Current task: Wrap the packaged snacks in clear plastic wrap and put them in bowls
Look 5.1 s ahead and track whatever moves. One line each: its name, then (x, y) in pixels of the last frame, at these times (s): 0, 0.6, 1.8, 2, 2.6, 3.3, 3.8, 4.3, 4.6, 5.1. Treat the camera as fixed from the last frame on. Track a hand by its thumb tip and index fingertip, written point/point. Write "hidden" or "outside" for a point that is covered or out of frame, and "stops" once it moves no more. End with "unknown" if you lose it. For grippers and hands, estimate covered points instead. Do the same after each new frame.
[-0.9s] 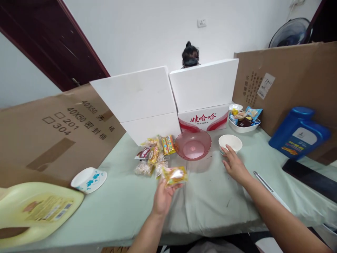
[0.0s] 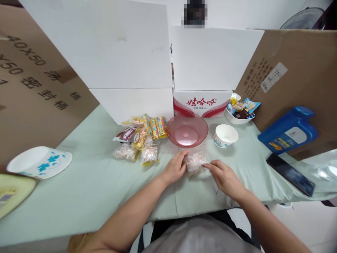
yellow packaged snack cake: (195, 162) (198, 164) (196, 166) (196, 168) (191, 172) (198, 170) (187, 138) stops
clear plastic wrap sheet: (195, 161) (198, 164) (202, 171) (205, 175) (198, 185) (189, 185) (186, 181) (190, 189) (192, 184) (196, 183)
white utility knife: (206, 166) hidden (234, 167) stops
left hand: (185, 164)/(192, 152) (188, 169)/(195, 165) (190, 172)/(193, 162) (189, 170)/(191, 165) (182, 159)/(182, 160) (174, 157)/(177, 150) (172, 152)/(173, 148) (169, 150)/(172, 145) (183, 181)/(183, 168) (170, 219)/(178, 216)
right hand: (214, 171)/(203, 165) (215, 161)/(214, 151) (203, 189)/(196, 179) (204, 186)/(200, 186) (211, 187)/(207, 186) (202, 173)/(195, 161) (196, 160)/(191, 155) (202, 195)/(199, 179) (201, 188)/(201, 168) (230, 212)/(220, 200)

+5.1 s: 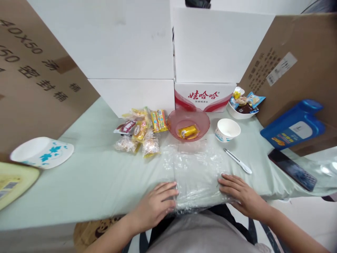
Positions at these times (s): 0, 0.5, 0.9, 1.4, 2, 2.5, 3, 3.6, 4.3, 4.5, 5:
clear plastic wrap sheet: (196, 176) (195, 164) (192, 162) (196, 161) (196, 161) (197, 162) (201, 166) (197, 165) (198, 165) (199, 167) (206, 190)
left hand: (170, 209)/(178, 206) (172, 157)/(171, 160) (169, 153)/(168, 151) (186, 173)/(189, 158) (184, 173)/(188, 158) (177, 178)/(178, 176) (173, 164)/(174, 165) (173, 156)/(173, 153) (181, 166)/(184, 161) (179, 163)/(183, 159) (192, 191)/(196, 183)
right hand: (229, 204)/(220, 192) (220, 158)/(219, 154) (215, 155)/(216, 150) (218, 154)/(219, 148) (208, 165)/(211, 149) (227, 178)/(222, 175) (230, 170)/(226, 169) (223, 163)/(223, 163) (209, 188)/(209, 163) (223, 201)/(220, 176) (228, 211)/(218, 220)

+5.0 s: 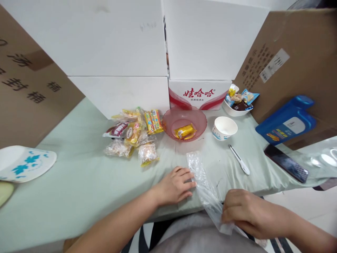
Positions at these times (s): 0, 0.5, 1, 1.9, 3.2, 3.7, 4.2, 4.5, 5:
clear plastic wrap sheet: (206, 191) (200, 172) (200, 172) (199, 172) (192, 164) (190, 164) (225, 125) hidden hidden
left hand: (192, 193)/(196, 185) (187, 192)/(195, 188) (187, 197)/(195, 188) (188, 196)/(195, 187) (186, 183)/(194, 173) (184, 177)/(190, 172) (183, 174)/(187, 173) (183, 175)/(188, 172) (159, 155)/(157, 148)
right hand: (231, 213)/(221, 223) (199, 158)/(195, 153) (198, 158)/(195, 153) (202, 159)/(198, 153) (194, 157)/(195, 157) (193, 165)/(188, 160) (225, 129)/(219, 127) (214, 131)/(214, 129) (227, 133)/(227, 132)

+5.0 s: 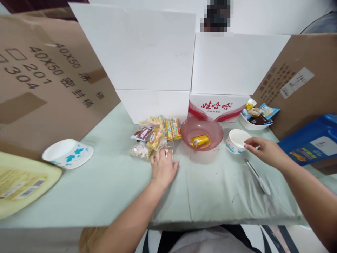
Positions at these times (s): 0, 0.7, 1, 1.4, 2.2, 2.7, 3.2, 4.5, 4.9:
yellow packaged snack cake: (165, 153) (202, 177) (199, 176) (202, 177) (202, 171) (202, 171) (201, 177) (197, 127) (197, 127)
clear plastic wrap sheet: (165, 152) (203, 177) (201, 177) (206, 178) (207, 163) (205, 163) (206, 186) (194, 184) (193, 186)
white utility knife: (258, 177) (230, 173) (215, 181) (250, 178) stops
left hand: (176, 160)/(174, 153) (194, 181)/(201, 169) (196, 184)/(200, 169) (196, 177)/(198, 174) (173, 162)/(173, 155) (187, 172)/(191, 173) (187, 178)/(187, 171) (179, 159)/(175, 158) (183, 162)/(178, 162)
right hand: (244, 146)/(244, 145) (237, 180)/(226, 172) (227, 186)/(213, 179) (225, 187)/(222, 171) (243, 158)/(240, 156) (221, 181)/(213, 177) (209, 185)/(204, 173) (196, 195)/(194, 166) (197, 196)/(194, 166)

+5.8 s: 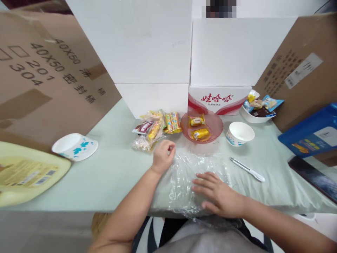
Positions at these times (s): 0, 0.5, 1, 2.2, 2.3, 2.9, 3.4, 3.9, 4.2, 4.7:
clear plastic wrap sheet: (192, 184) (198, 185) (201, 183) (202, 186) (203, 186) (202, 188) (203, 188) (202, 187) stops
left hand: (175, 149)/(177, 148) (181, 157)/(182, 153) (170, 210)/(180, 209) (177, 181)/(179, 176) (187, 193)/(191, 185) (175, 172)/(176, 173) (175, 174)/(176, 174) (173, 176)/(174, 172) (172, 179)/(175, 177) (174, 170)/(176, 167)
right hand: (203, 205)/(191, 188) (216, 169)/(213, 156) (239, 215)/(227, 209) (225, 169)/(226, 163) (225, 169)/(226, 164) (232, 166)/(229, 163) (233, 169)/(230, 165) (231, 168)/(228, 165) (229, 167)/(227, 165) (225, 166)/(225, 164)

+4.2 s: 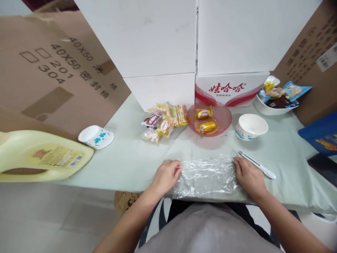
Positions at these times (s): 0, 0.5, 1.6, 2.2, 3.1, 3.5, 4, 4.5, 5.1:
clear plastic wrap sheet: (205, 178) (204, 177) (208, 173) (214, 174) (219, 170) (220, 168) (214, 168) (227, 186) (213, 170)
left hand: (178, 169)/(181, 168) (180, 161)/(182, 158) (179, 192)/(179, 187) (178, 190)/(181, 185) (189, 165)/(189, 164) (189, 161)/(188, 158) (192, 167)/(192, 160) (218, 200)/(223, 185) (213, 195)/(220, 183)
right hand: (235, 162)/(234, 159) (231, 160)/(232, 158) (224, 193)/(220, 169) (235, 197)/(230, 174) (254, 177)/(250, 174) (254, 172)/(254, 164) (239, 195)/(238, 172) (257, 213)/(248, 214) (208, 153)/(207, 154)

